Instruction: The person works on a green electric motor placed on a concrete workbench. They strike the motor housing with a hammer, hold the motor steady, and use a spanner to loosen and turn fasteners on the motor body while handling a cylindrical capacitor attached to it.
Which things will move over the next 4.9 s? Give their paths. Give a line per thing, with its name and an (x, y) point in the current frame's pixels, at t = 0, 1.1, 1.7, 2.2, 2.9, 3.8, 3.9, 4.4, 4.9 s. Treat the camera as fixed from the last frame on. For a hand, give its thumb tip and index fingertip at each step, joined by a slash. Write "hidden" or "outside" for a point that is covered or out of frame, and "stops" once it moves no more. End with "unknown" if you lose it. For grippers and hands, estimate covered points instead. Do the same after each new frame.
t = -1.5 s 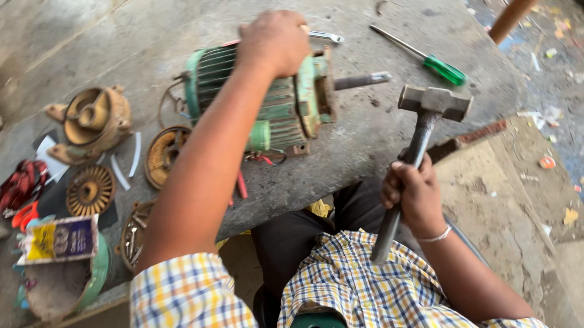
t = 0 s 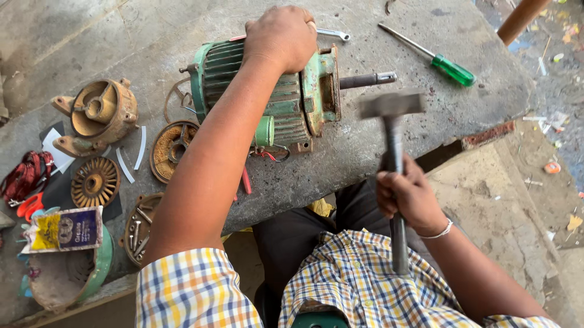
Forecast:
steel sledge hammer: (394, 155) (450, 86) (448, 85) (426, 97) (382, 112) (412, 102) stops
right hand: (384, 174)/(392, 169) (443, 97)/(428, 116) (430, 97)/(424, 114) (408, 109)/(405, 121) (375, 128)/(378, 133) (405, 125)/(406, 95) (397, 133)/(398, 109) (357, 179)/(356, 173) (346, 186)/(348, 179)

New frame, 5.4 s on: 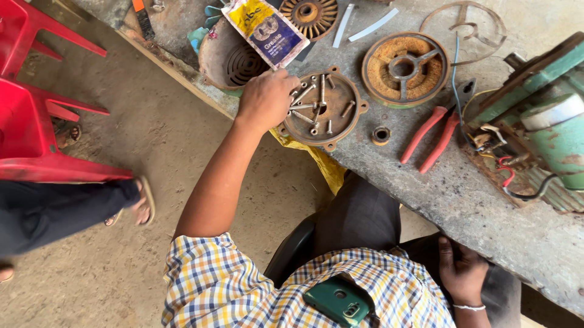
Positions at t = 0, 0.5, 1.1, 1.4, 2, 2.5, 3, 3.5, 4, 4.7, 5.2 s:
steel bolt: hidden (327, 103) outside outside outside outside hidden hidden hidden hidden hidden
steel bolt: hidden hidden hidden hidden hidden hidden hidden hidden hidden (457, 234) (532, 214)
left hand: (286, 89)/(295, 86) (328, 107)/(338, 100) (572, 232)/outside outside outside outside outside (306, 108)/(312, 96) (316, 130)/(328, 128) (455, 235)/(468, 219) (458, 213)/(469, 199)
right hand: (443, 240)/(448, 237) (424, 271)/(422, 261) outside outside outside outside outside outside/(583, 228) outside (469, 244)/(472, 237) (531, 223)/(537, 217)

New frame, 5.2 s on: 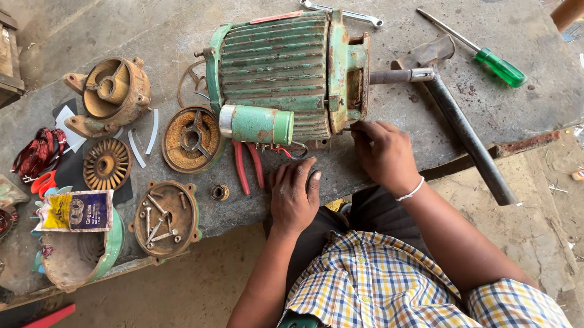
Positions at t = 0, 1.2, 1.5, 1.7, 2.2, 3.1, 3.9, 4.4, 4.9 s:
steel sledge hammer: (451, 111) (451, 111) (451, 111) (451, 111) (451, 111) (448, 102) (488, 107) (473, 98) (449, 131)
left hand: (319, 173)/(313, 159) (318, 175)/(319, 161) (318, 175)/(320, 161) (318, 175)/(320, 160) (319, 177)/(322, 161) (315, 143)/(314, 126) (344, 51)/outside (348, 45)/outside (346, 41)/outside
right hand: (355, 135)/(352, 129) (350, 133)/(354, 129) (351, 134)/(353, 129) (352, 137)/(353, 129) (354, 136)/(354, 130) (431, 137)/(454, 97) (499, 107)/(461, 118) (479, 92)/(450, 114) (449, 130)/(419, 153)

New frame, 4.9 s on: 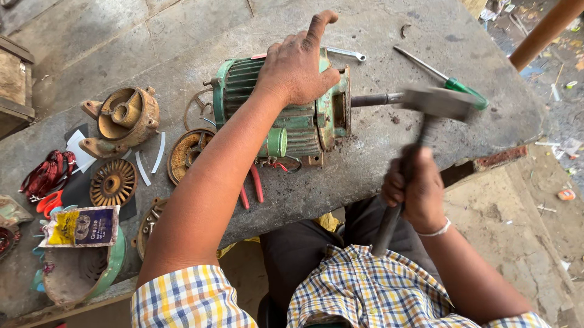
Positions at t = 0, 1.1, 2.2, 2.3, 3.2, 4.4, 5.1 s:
steel sledge hammer: (422, 146) (415, 146) (494, 116) (441, 129) (423, 170) (425, 135) (466, 162)
left hand: (332, 74)/(332, 18) (330, 71)/(327, 19) (340, 68)/(331, 18) (340, 67)/(331, 17) (334, 70)/(331, 30) (336, 68)/(326, 19) (338, 66)/(315, 4)
right hand: (423, 147)/(399, 168) (410, 136)/(398, 151) (483, 109)/(455, 122) (433, 115)/(418, 135) (432, 165)/(413, 178) (439, 129)/(423, 148) (470, 151)/(450, 161)

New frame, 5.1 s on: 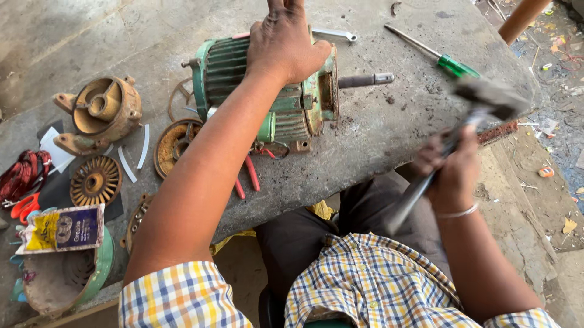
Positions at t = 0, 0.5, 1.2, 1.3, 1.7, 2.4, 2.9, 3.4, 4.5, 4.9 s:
steel sledge hammer: (456, 138) (418, 132) (467, 84) (482, 87) (412, 128) (398, 136) (483, 110) (366, 114) (365, 143) (372, 143)
left hand: (324, 46)/outside (317, 42)/outside (316, 41)/outside (316, 41)/outside (314, 40)/outside (315, 44)/outside (318, 42)/outside (311, 43)/outside (308, 42)/outside (313, 39)/outside
right hand: (460, 128)/(440, 139) (429, 119)/(417, 136) (472, 78)/(445, 94) (469, 77)/(444, 101) (428, 117)/(410, 140) (397, 122)/(386, 139) (501, 103)/(466, 114) (379, 100)/(366, 119) (384, 122)/(379, 140) (372, 129)/(367, 141)

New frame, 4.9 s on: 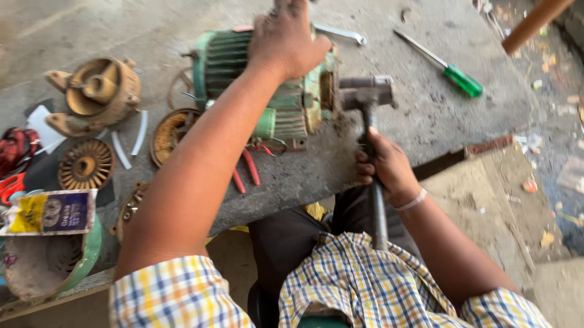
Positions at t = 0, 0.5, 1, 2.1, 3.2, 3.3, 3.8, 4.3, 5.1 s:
steel sledge hammer: (372, 146) (402, 127) (395, 128) stops
left hand: (321, 38)/outside (322, 119)/(322, 89) (318, 114)/(317, 93) (335, 110)/(328, 84) (322, 101)/(316, 91) (318, 101)/(314, 93) (319, 104)/(314, 99) (342, 156)/(335, 151) (335, 133)/(326, 123)
right hand: (372, 132)/(366, 144) (396, 132)/(408, 101) (427, 112)/(431, 105) (450, 107)/(448, 108) (439, 106)/(437, 107) (438, 106)/(436, 108) (436, 106)/(435, 107) (435, 107)/(434, 107) (446, 101)/(439, 98)

